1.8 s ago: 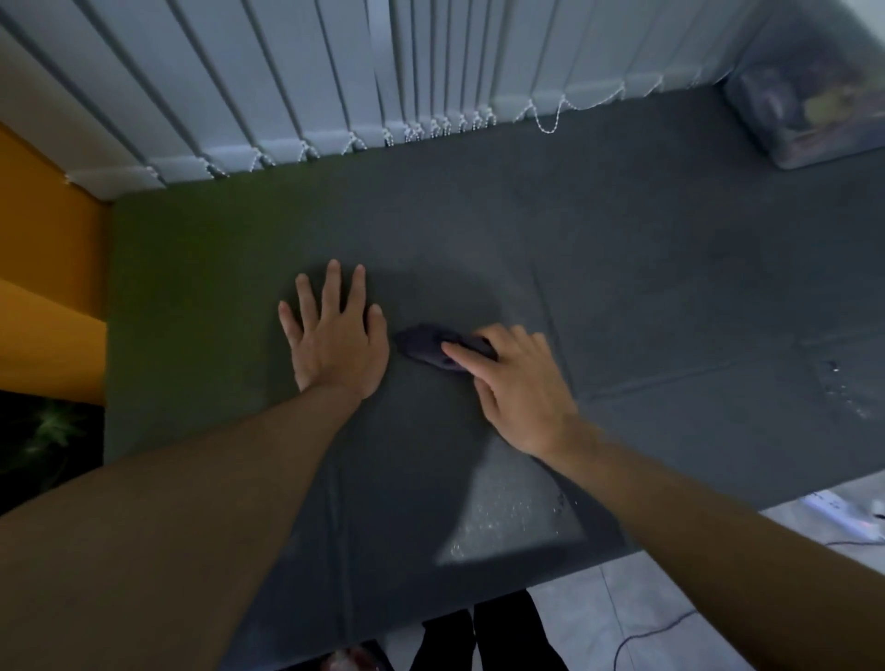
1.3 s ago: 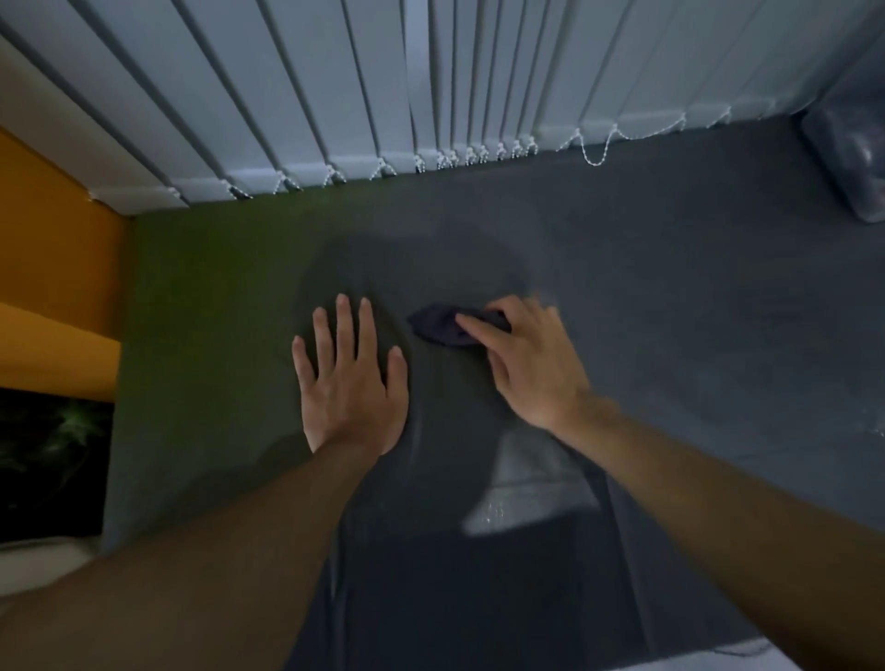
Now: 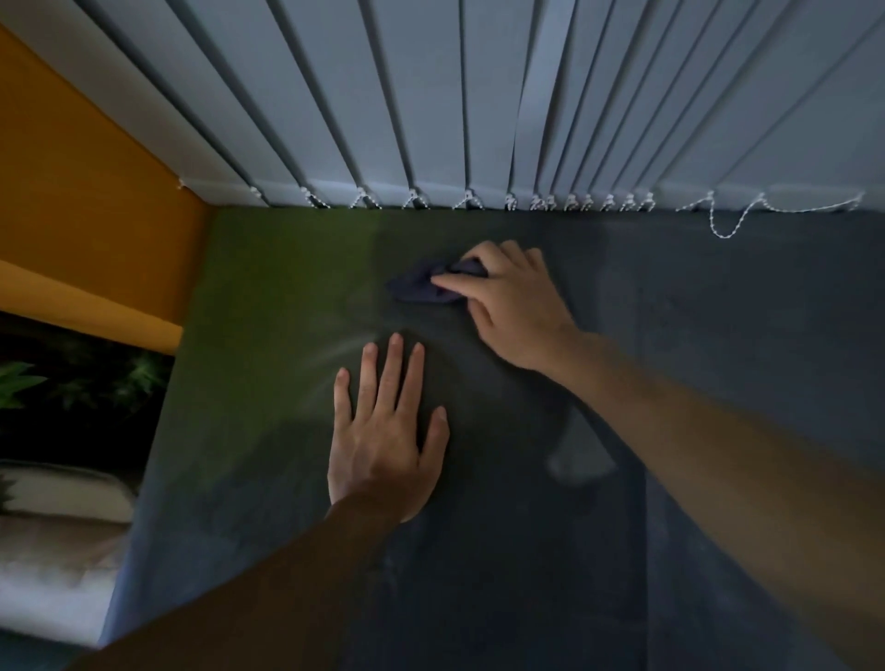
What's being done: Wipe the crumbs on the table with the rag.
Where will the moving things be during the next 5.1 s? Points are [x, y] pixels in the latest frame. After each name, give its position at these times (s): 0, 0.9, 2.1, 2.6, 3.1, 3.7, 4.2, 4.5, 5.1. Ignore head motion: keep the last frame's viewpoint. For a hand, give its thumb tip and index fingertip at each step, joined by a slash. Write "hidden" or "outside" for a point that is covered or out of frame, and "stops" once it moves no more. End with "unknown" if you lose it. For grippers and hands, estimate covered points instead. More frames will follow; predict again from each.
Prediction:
dark purple rag: [437, 281] [511, 299] [618, 312] [662, 359] [667, 362] [672, 262] [802, 252] [694, 297] [791, 384]
left hand: [435, 406]/[412, 348] [435, 407]/[410, 348] [433, 405]/[419, 346] [468, 399]/[444, 355] [589, 363]/[566, 303] [603, 366]/[572, 301] [603, 366]/[571, 301] [600, 366]/[568, 303] [602, 369]/[580, 306]
right hand: [474, 293]/[442, 272] [554, 321]/[520, 291] [639, 362]/[630, 312] [680, 413]/[669, 363] [694, 406]/[668, 360] [714, 293]/[691, 248] [826, 293]/[815, 246] [729, 338]/[699, 298] [813, 436]/[815, 385]

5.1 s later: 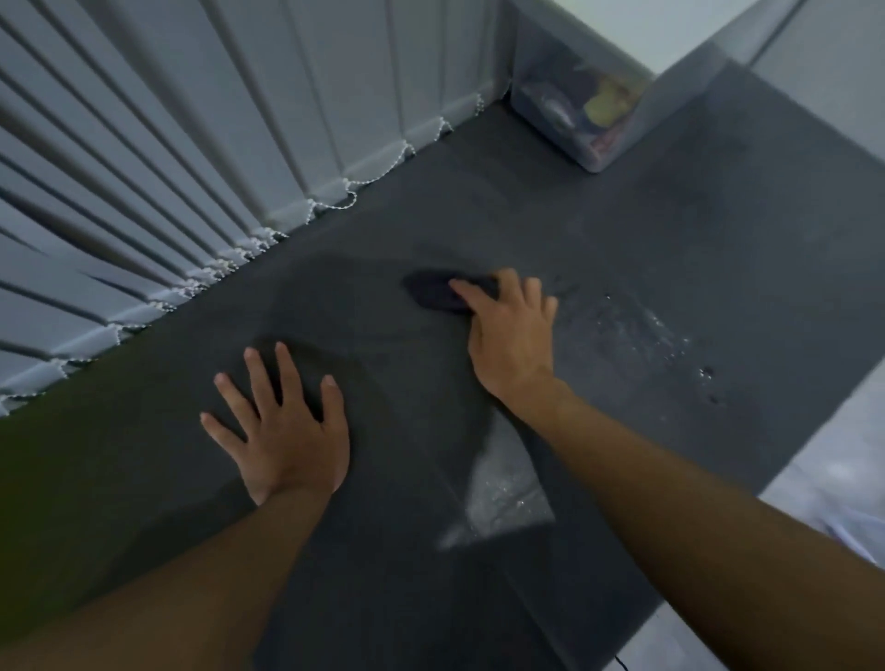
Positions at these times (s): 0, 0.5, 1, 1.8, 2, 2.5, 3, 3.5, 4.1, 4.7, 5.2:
dark purple rag: [448, 291] [496, 332] [565, 264] [496, 177] [438, 206] [506, 252] [622, 286] [702, 317] [674, 379] [629, 396] [532, 471]
left hand: [322, 380]/[273, 346] [352, 362]/[334, 340] [436, 304]/[409, 258] [436, 306]/[411, 259] [438, 306]/[410, 259] [439, 307]/[413, 261] [453, 319]/[459, 282] [575, 341]/[549, 288] [569, 335]/[553, 284] [447, 382]/[438, 332] [443, 379]/[438, 330]
right hand: [484, 313]/[461, 281] [526, 371]/[511, 331] [583, 296]/[579, 256] [522, 195]/[509, 163] [466, 225]/[439, 200] [547, 273]/[521, 245] [652, 327]/[636, 285] [717, 355]/[716, 317] [705, 423]/[682, 381] [650, 439]/[645, 395] [557, 520]/[537, 472]

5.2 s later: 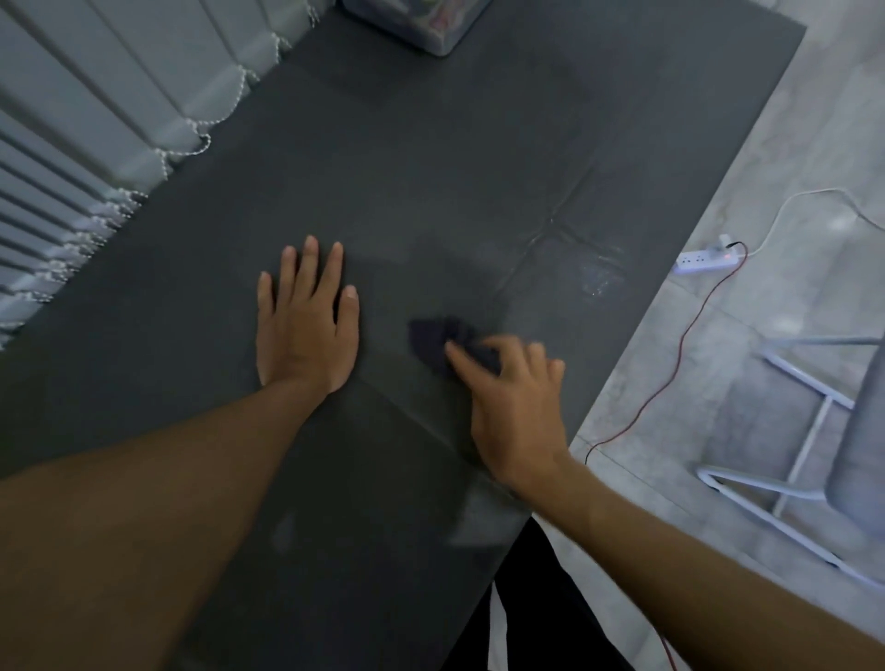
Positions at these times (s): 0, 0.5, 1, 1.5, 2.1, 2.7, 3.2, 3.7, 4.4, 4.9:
dark purple rag: [448, 344] [526, 294] [547, 264] [572, 194] [563, 68] [505, 29] [468, 91] [497, 102] [543, 60] [619, 95]
left hand: [345, 287]/[329, 243] [350, 286]/[329, 243] [443, 204]/[413, 169] [484, 166]/[441, 130] stops
right hand: [481, 381]/[451, 343] [547, 332]/[527, 293] [572, 291]/[549, 257] [598, 209]/[570, 185] [598, 84]/[574, 52] [524, 56]/[506, 30] [507, 98]/[475, 82] [536, 99]/[504, 88] [579, 79]/[554, 51] [645, 123]/[623, 95]

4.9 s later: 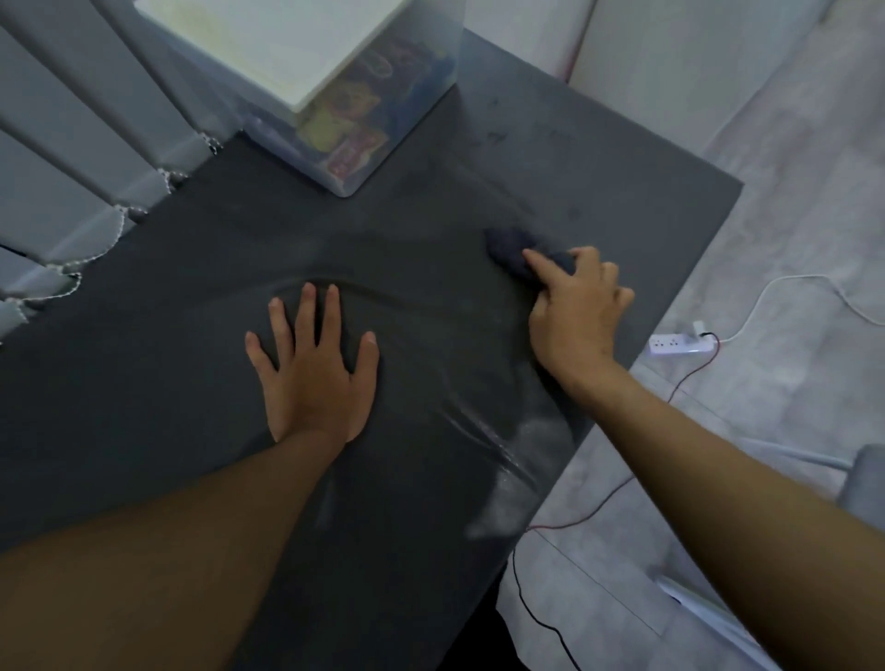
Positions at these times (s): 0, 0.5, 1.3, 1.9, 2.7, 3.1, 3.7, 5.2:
dark purple rag: [524, 255] [548, 346] [474, 379] [408, 339] [394, 248] [428, 286] [490, 312] [469, 107]
left hand: [365, 334]/[325, 286] [369, 354]/[354, 311] [281, 422]/[250, 371] [283, 420]/[246, 367] [286, 417]/[251, 364] [288, 418]/[261, 366] [406, 279]/[376, 231] [406, 272]/[375, 230]
right hand: [551, 288]/[530, 254] [564, 379]/[548, 342] [494, 414]/[492, 364] [425, 377]/[408, 332] [424, 274]/[403, 231] [470, 297]/[436, 269] [523, 332]/[489, 308] [502, 114]/[474, 94]

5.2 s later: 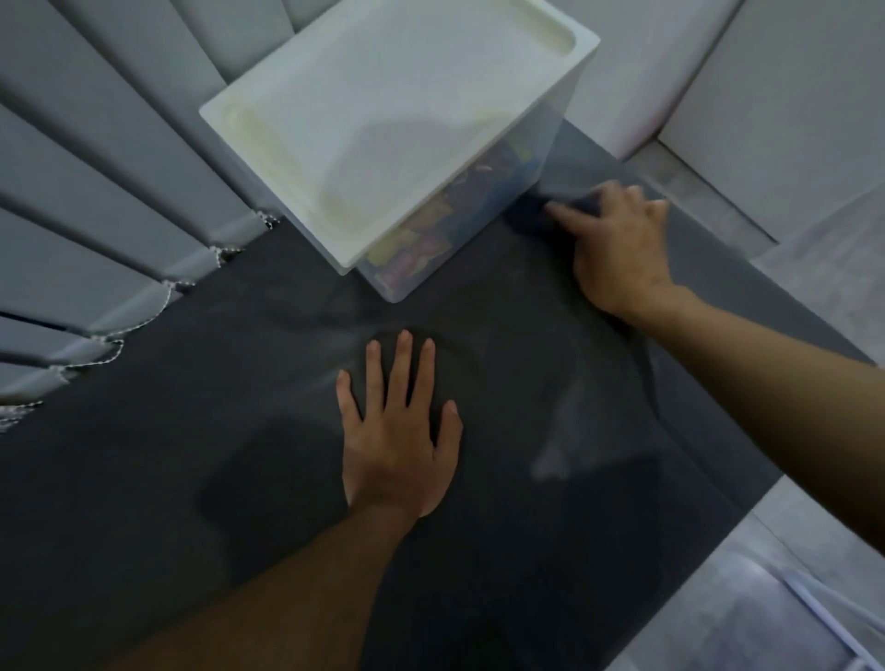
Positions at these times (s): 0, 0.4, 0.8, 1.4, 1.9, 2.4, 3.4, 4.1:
dark purple rag: [550, 214] [530, 229] [517, 238] [561, 229] [606, 226] [654, 231] [715, 330] [738, 337]
left hand: [445, 402]/[420, 345] [443, 405]/[419, 347] [444, 403]/[419, 346] [446, 402]/[419, 344] [445, 401]/[421, 342] [446, 402]/[421, 343] [472, 409]/[459, 360] [610, 420]/[578, 349]
right hand: [587, 231]/[558, 200] [562, 244]/[530, 219] [548, 266]/[518, 233] [600, 245]/[571, 216] [635, 243]/[613, 210] [689, 251]/[665, 213] [745, 365]/[728, 319] [771, 381]/[745, 330]

